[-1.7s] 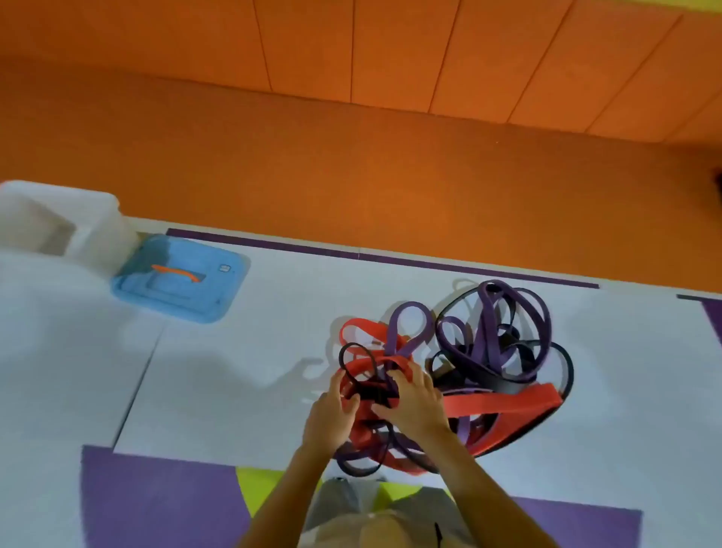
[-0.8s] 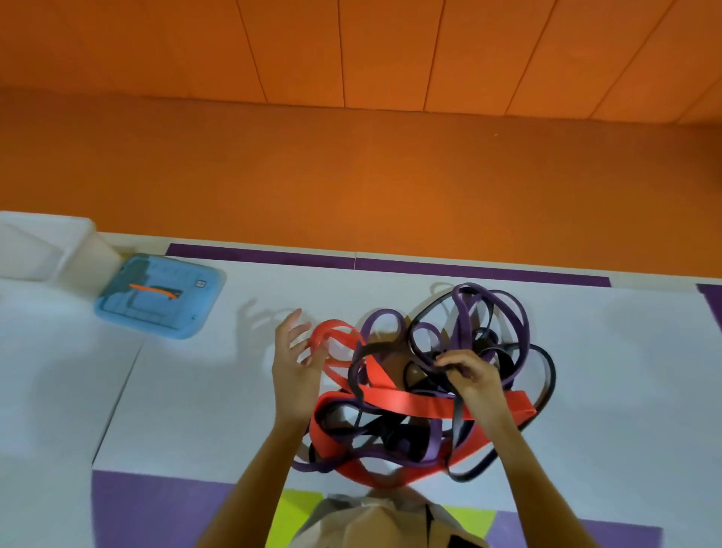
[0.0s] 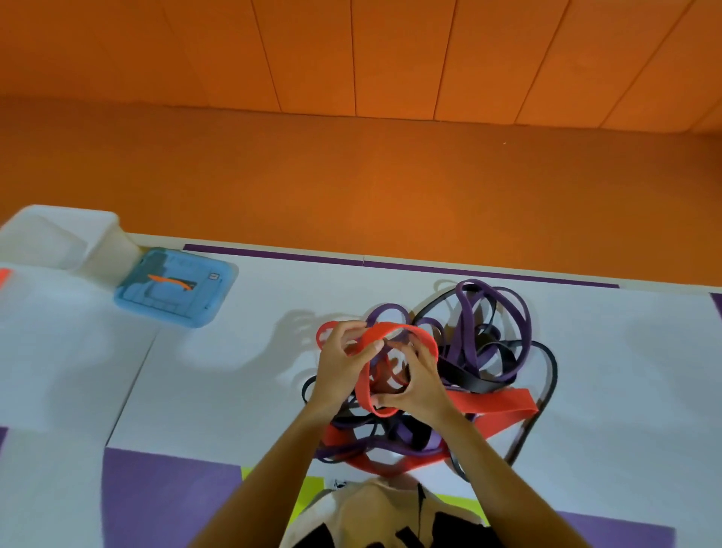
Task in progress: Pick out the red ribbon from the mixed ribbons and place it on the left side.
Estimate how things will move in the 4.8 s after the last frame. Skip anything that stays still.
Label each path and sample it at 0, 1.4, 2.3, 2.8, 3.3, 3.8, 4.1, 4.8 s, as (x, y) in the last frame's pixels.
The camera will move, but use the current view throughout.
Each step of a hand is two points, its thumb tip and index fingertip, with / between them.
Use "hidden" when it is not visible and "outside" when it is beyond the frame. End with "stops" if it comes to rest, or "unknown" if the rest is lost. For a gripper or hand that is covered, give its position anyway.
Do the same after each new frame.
red ribbon: (400, 384) (430, 382) (427, 393) (419, 394) (413, 385) (384, 373) (369, 365) (348, 366)
purple ribbon: (457, 356) (438, 364) (424, 369) (417, 369) (417, 369) (414, 363) (408, 368) (399, 370)
black ribbon: (446, 395) (423, 405) (416, 404) (413, 405) (419, 404) (409, 390) (409, 384) (411, 384)
left hand: (381, 340)/(367, 325) (325, 412)/(325, 395) (324, 410)/(321, 429) (329, 418)/(322, 416) (330, 371)/(321, 355) (316, 313)/(295, 309) (298, 299)/(279, 300) (275, 287)/(258, 288)
right hand: (369, 399)/(386, 342) (448, 388)/(449, 375) (428, 425)/(425, 426) (427, 461)/(424, 439) (408, 455)/(401, 437) (401, 448)/(403, 432) (424, 413)/(410, 413) (395, 418)/(395, 407)

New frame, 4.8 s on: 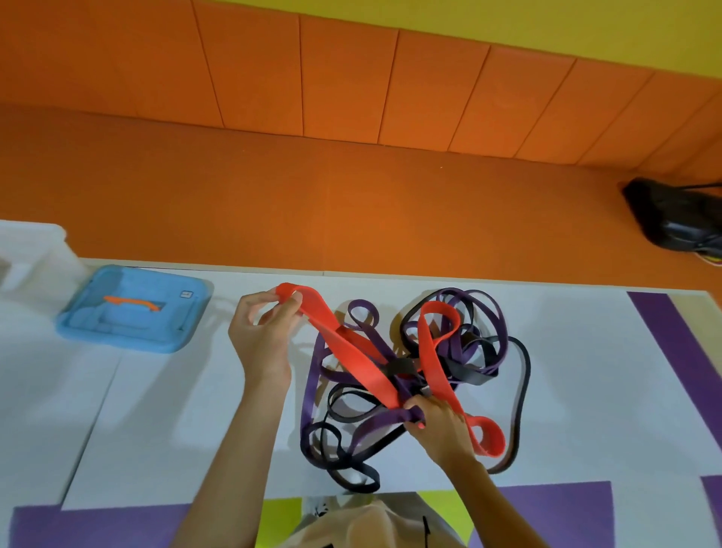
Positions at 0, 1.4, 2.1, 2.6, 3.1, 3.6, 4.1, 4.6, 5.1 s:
red ribbon: (378, 367) (438, 362) (397, 343) (315, 350) (305, 361) (302, 362) (305, 370) (300, 380) (287, 383)
purple ribbon: (400, 373) (461, 345) (468, 341) (437, 346) (423, 342) (418, 344) (415, 352) (419, 350) (420, 348)
black ribbon: (417, 384) (481, 373) (465, 382) (426, 387) (413, 384) (415, 387) (418, 384) (424, 377) (426, 372)
left hand: (299, 293)/(281, 295) (453, 417)/(462, 367) (379, 328)/(375, 331) (269, 322)/(277, 323) (271, 335)/(247, 336) (246, 345)/(215, 339) (251, 369)/(209, 350) (240, 388)/(242, 389) (251, 401)/(204, 364)
right hand: (408, 419)/(406, 408) (476, 384)/(487, 393) (416, 392)/(403, 367) (384, 399)/(376, 378) (384, 375)/(387, 355) (424, 326)/(436, 324) (389, 363)/(405, 341) (367, 380)/(354, 357) (368, 394)/(359, 374)

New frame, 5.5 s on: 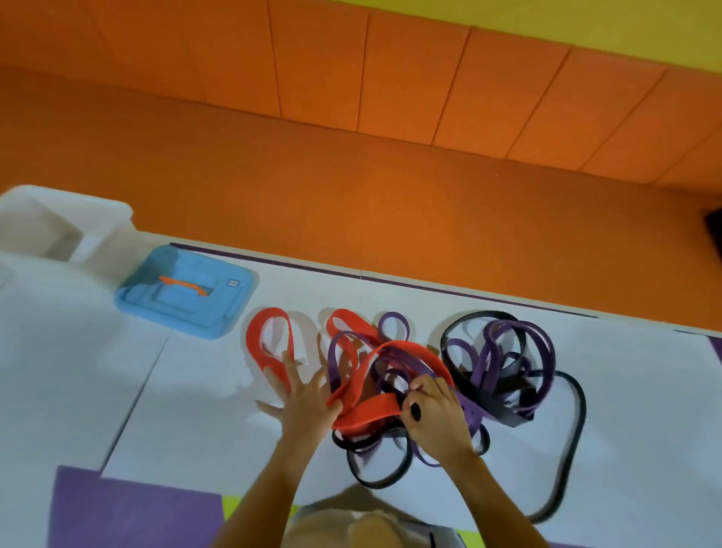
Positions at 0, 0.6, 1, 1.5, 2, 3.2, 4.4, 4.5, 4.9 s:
red ribbon: (350, 379) (339, 386) (330, 386) (338, 383) (335, 382) (328, 398) (311, 395) (310, 396) (317, 388)
purple ribbon: (468, 375) (468, 375) (456, 371) (467, 379) (464, 377) (471, 378) (440, 387) stops
left hand: (345, 391)/(330, 368) (359, 449)/(347, 423) (354, 416)/(339, 420) (360, 418)/(345, 397) (354, 384)/(338, 398) (367, 395)/(366, 376) (294, 331)/(284, 317) (300, 337)/(292, 322) (311, 313)/(301, 313)
right hand: (409, 409)/(410, 409) (378, 397)/(367, 395) (438, 353)/(439, 343) (491, 378)/(490, 360) (453, 415)/(468, 384) (483, 358)/(470, 356) (437, 380)/(446, 363) (434, 384)/(441, 360) (439, 378)/(440, 391)

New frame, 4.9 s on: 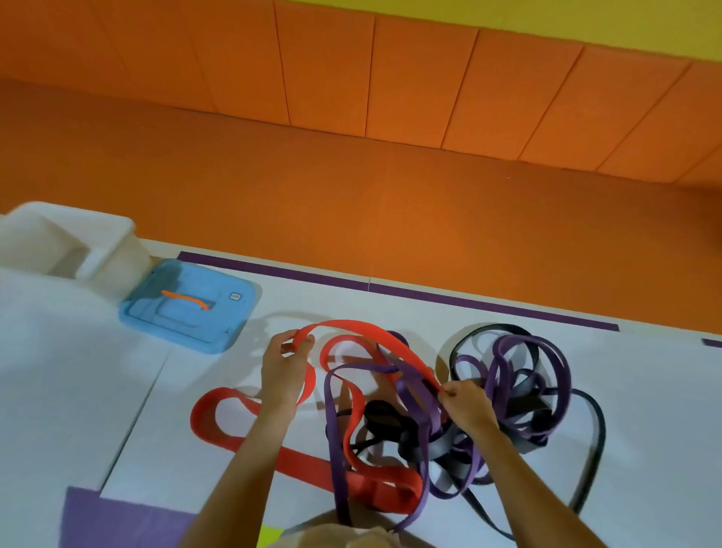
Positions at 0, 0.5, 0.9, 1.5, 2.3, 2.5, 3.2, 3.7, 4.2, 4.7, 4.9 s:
red ribbon: (316, 409) (325, 386) (310, 395) (315, 405) (315, 397) (318, 405) (307, 428) (294, 426) (291, 427) (305, 431) (308, 426)
purple ribbon: (446, 407) (446, 407) (446, 407) (455, 401) (445, 395) (457, 398) (466, 402) (461, 410) (456, 411) (482, 412) (481, 408)
black ribbon: (474, 427) (474, 427) (474, 427) (474, 427) (474, 427) (474, 427) (486, 436) (473, 441) stops
left hand: (309, 332)/(299, 331) (300, 329)/(294, 329) (302, 355)/(276, 345) (339, 314)/(338, 320) (313, 307)/(312, 301) (319, 330)/(301, 316) (322, 443)/(324, 398) (315, 461)/(320, 399) (300, 463)/(311, 397) (335, 467)/(341, 390) (359, 427)/(337, 374)
right hand: (446, 398)/(445, 412) (440, 321)/(433, 312) (375, 337)/(369, 303) (396, 370)/(409, 342) (427, 398)/(424, 388) (458, 395)/(457, 380) (359, 415)/(361, 417) (331, 430)/(341, 422) (331, 414)/(335, 420) (498, 393)/(505, 360) (449, 408)/(443, 393)

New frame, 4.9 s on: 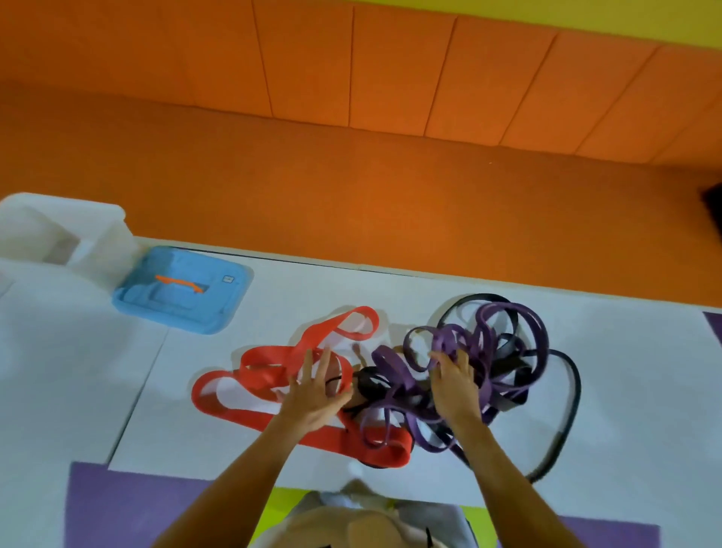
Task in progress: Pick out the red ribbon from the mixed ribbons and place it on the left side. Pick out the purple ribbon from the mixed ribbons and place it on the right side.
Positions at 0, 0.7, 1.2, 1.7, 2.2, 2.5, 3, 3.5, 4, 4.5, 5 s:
red ribbon: (305, 390) (289, 386) (285, 375) (274, 370) (263, 374) (261, 380) stops
purple ribbon: (465, 367) (456, 368) (456, 368) (459, 366) (457, 367) (458, 366) (465, 369) (474, 359) (497, 358) (492, 359) (486, 371)
black ribbon: (457, 390) (456, 382) (454, 381) (457, 379) (455, 379) (452, 380) (458, 386) (458, 384) (477, 382) (492, 389) (487, 389)
left hand: (353, 389)/(330, 343) (287, 388)/(312, 350) (308, 367)/(315, 344) (254, 337)/(268, 301) (262, 347)/(274, 322) (287, 403)/(293, 367) (344, 404)/(333, 362) (336, 400)/(339, 368) (382, 406)/(391, 373) (468, 384)/(451, 359) (436, 411)/(400, 381)
right hand: (436, 367)/(429, 355) (423, 390)/(407, 349) (408, 394)/(402, 357) (402, 401)/(398, 361) (398, 401)/(399, 361) (392, 402)/(403, 362) (386, 424)/(402, 367) (434, 395)/(453, 355) (493, 379)/(519, 348) (474, 403)/(473, 381) (533, 384)/(549, 360)

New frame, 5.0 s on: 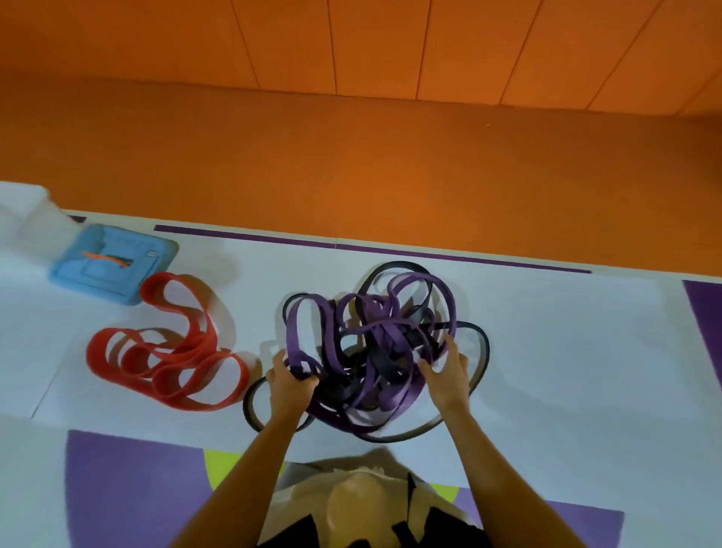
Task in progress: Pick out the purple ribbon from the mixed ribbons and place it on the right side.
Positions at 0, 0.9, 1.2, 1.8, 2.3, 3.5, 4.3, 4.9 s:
purple ribbon: (370, 345) (363, 338) (361, 338) (348, 341) (324, 340) (344, 338) (356, 333) (349, 329)
black ribbon: (367, 362) (359, 360) (347, 361) (323, 357) (323, 357) (334, 345) (337, 343) (317, 350)
left hand: (316, 382)/(287, 353) (276, 348)/(277, 327) (307, 359)/(298, 336) (300, 334)/(302, 338) (246, 325)/(248, 327) (262, 350)/(275, 329) (279, 331)/(282, 327) (260, 334)/(257, 330)
right hand: (420, 358)/(446, 333) (413, 352)/(417, 342) (391, 373)/(387, 372) (367, 386)/(379, 365) (353, 379)/(377, 359) (358, 343)/(360, 327) (369, 364)/(369, 348) (321, 352)/(322, 346)

